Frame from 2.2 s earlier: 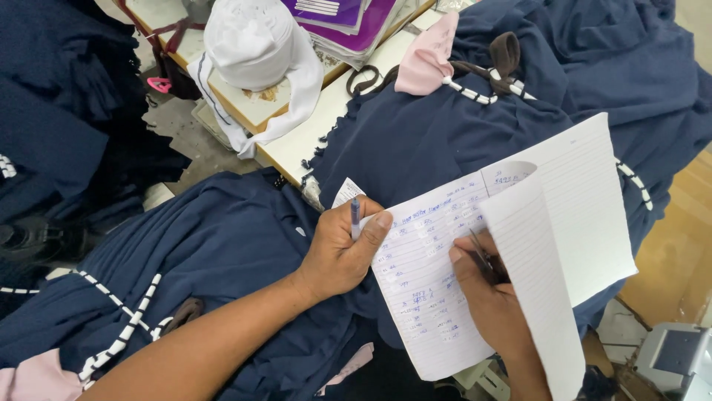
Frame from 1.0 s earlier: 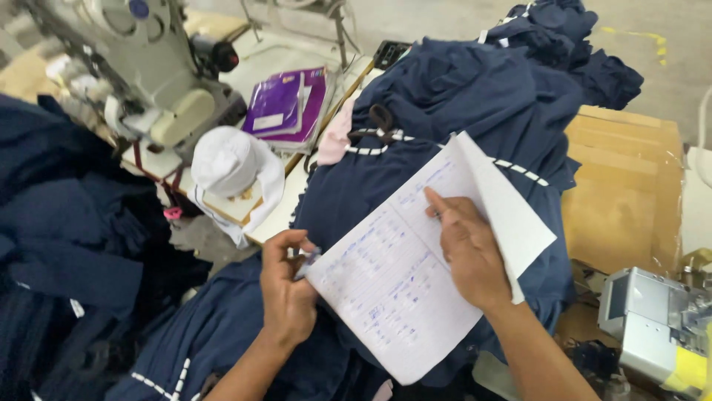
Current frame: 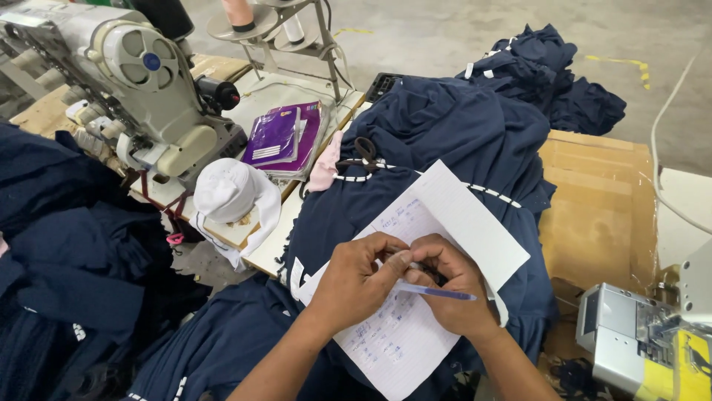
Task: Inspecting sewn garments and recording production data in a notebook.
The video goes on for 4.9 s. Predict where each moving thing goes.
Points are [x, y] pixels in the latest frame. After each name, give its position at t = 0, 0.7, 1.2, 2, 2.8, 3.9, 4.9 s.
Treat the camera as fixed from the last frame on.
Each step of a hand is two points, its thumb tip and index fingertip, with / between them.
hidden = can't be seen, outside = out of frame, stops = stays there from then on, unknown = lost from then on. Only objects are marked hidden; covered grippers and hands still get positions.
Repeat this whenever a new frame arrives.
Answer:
blue ballpoint pen: [423, 290] [419, 273] [428, 230] [465, 204] [495, 214] [400, 274] [413, 291]
black thread snips: [422, 270] [405, 272] [299, 224] hidden hidden hidden hidden
left hand: [408, 254]/[415, 256] [391, 248]/[391, 258] [277, 201]/[283, 217] [336, 306]/[318, 296] [346, 301]/[336, 291] [339, 303]/[344, 281] [354, 326]/[347, 290]
right hand: [409, 272]/[410, 259] [431, 275]/[420, 268] [456, 252]/[455, 241] [470, 236]/[458, 215] [483, 234]/[471, 239] [384, 298]/[389, 283] [390, 296]/[395, 285]

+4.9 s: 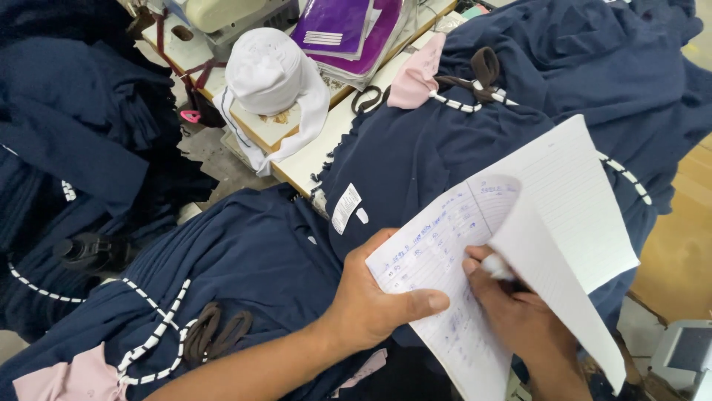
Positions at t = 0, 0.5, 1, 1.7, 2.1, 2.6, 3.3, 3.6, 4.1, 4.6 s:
blue ballpoint pen: [497, 268] [461, 304] [446, 321] [466, 320] [462, 317] [484, 305] [493, 270] [496, 265] [533, 244] [523, 284]
left hand: [442, 300]/[423, 246] [424, 269]/[424, 241] [424, 267]/[423, 243] [424, 264]/[428, 241] [423, 265]/[424, 242] [421, 263]/[423, 240] [424, 262]/[428, 240] [424, 263]/[430, 241] [420, 263]/[428, 241] [419, 262]/[426, 240]
right hand: [466, 265]/[471, 253] [470, 270]/[463, 250] [469, 282]/[468, 255] [492, 274]/[468, 252] [486, 266]/[469, 250] [485, 267]/[471, 248] [476, 260]/[469, 250] [478, 260]/[469, 250] [481, 263]/[482, 252] [475, 266]/[472, 254]

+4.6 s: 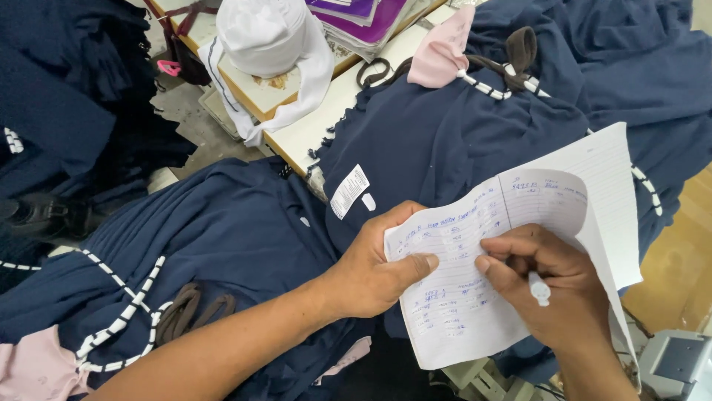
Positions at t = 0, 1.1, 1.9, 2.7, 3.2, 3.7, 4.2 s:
blue ballpoint pen: [537, 286] [531, 285] [516, 330] [458, 314] [468, 309] [497, 331] [498, 324]
right hand: [487, 263]/[485, 251] [487, 262]/[488, 254] [490, 265]/[489, 251] [498, 265]/[483, 258] [489, 254]/[493, 258] [492, 262]/[499, 254] [498, 253]/[498, 251]

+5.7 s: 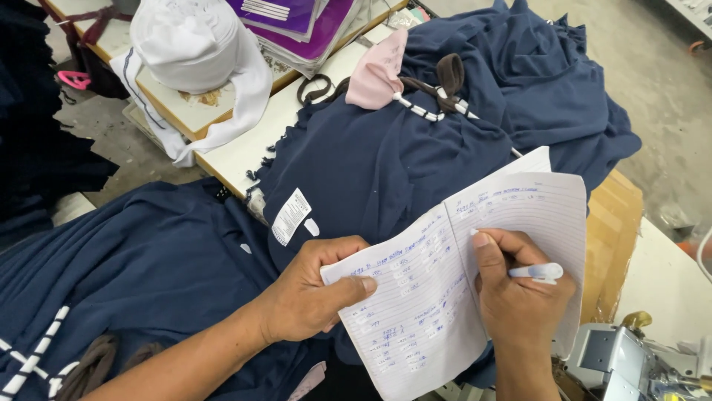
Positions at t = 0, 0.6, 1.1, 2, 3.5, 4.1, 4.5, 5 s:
open lined notebook: [462, 278] [455, 280] [454, 278] [452, 277] [452, 271] [448, 268] [448, 273] [465, 279]
blue ballpoint pen: [534, 272] [477, 289] [463, 293] [449, 292] [451, 317] [439, 312] [434, 314] [490, 298]
left hand: [373, 280]/[375, 290] [374, 279]/[384, 282] [374, 279]/[383, 284] [376, 278]/[385, 283] [375, 278]/[388, 282] [373, 280]/[378, 285] stops
right hand: [482, 234]/[479, 235] [475, 235]/[474, 236] [475, 240]/[473, 237] [468, 241]/[468, 236] [466, 254]/[474, 237] [460, 251]/[461, 234] [450, 260]/[453, 236] [489, 258]/[499, 233]

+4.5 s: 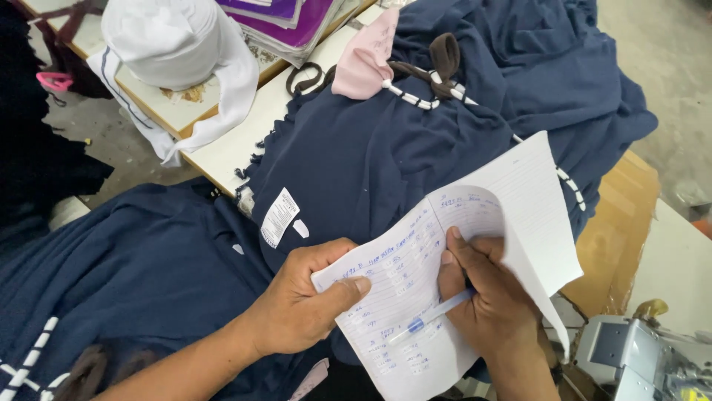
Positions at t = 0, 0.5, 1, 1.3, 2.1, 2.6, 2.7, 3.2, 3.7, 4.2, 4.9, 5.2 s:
open lined notebook: [445, 273] [464, 279] [462, 273] [464, 274] [464, 282] [465, 281] [465, 280] [461, 280] [461, 276] [461, 273] [467, 271] [465, 269]
blue ballpoint pen: [432, 315] [491, 297] [483, 238] [480, 236] [454, 277] [458, 261] [458, 259] [498, 246] [481, 244] [468, 244] [555, 231] [522, 225]
right hand: [448, 258]/[451, 232] [490, 255]/[501, 228] [463, 236]/[481, 226] [466, 227]/[488, 240] [465, 252]/[464, 236] [469, 244]/[467, 236] [473, 243]/[466, 240] [485, 236]/[481, 245] [481, 248]/[468, 232] [476, 251]/[466, 235] [491, 225]/[494, 234] [472, 227]/[488, 238]

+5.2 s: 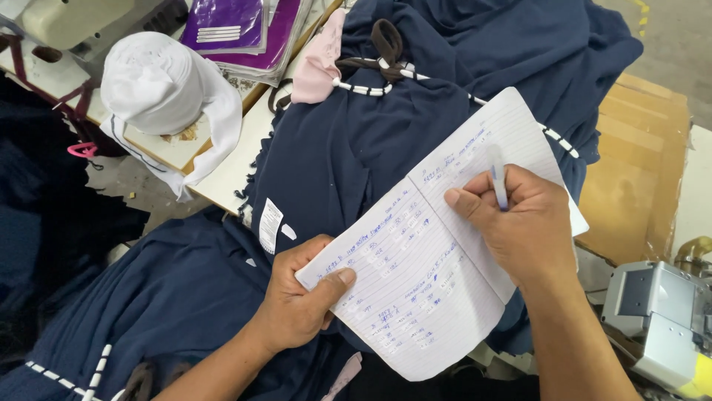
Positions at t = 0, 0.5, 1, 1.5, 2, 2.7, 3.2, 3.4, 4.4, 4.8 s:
open lined notebook: [447, 236] [444, 234] [456, 244] [457, 242] [462, 244] [460, 234] [456, 235] [455, 241] [458, 240] [473, 251]
blue ballpoint pen: [498, 182] [456, 201] [632, 190] [633, 250] [629, 254] [587, 256] [583, 263] [587, 268] [594, 274] [525, 285]
pink fabric tag: [317, 63] [317, 63] [317, 63] [317, 63] [317, 63] [351, 110] [360, 185] [371, 177] [423, 199] [415, 202]
left hand: [350, 269]/[359, 269] [350, 268]/[356, 269] [352, 271]/[359, 270] [351, 270]/[355, 273] [335, 261]/[346, 267] [380, 158]/[389, 159] [353, 201]/[336, 178] [377, 206]/[351, 184] outside/[466, 367] [404, 245]/[405, 233]
right hand: [450, 194]/[468, 202] [447, 201]/[455, 199] [580, 167]/[505, 189] [639, 217]/[518, 197] [615, 213]/[513, 205] [581, 210]/[494, 204] [558, 204]/[496, 205] [554, 205]/[496, 204] [559, 207]/[501, 205] [451, 216]/[482, 210]

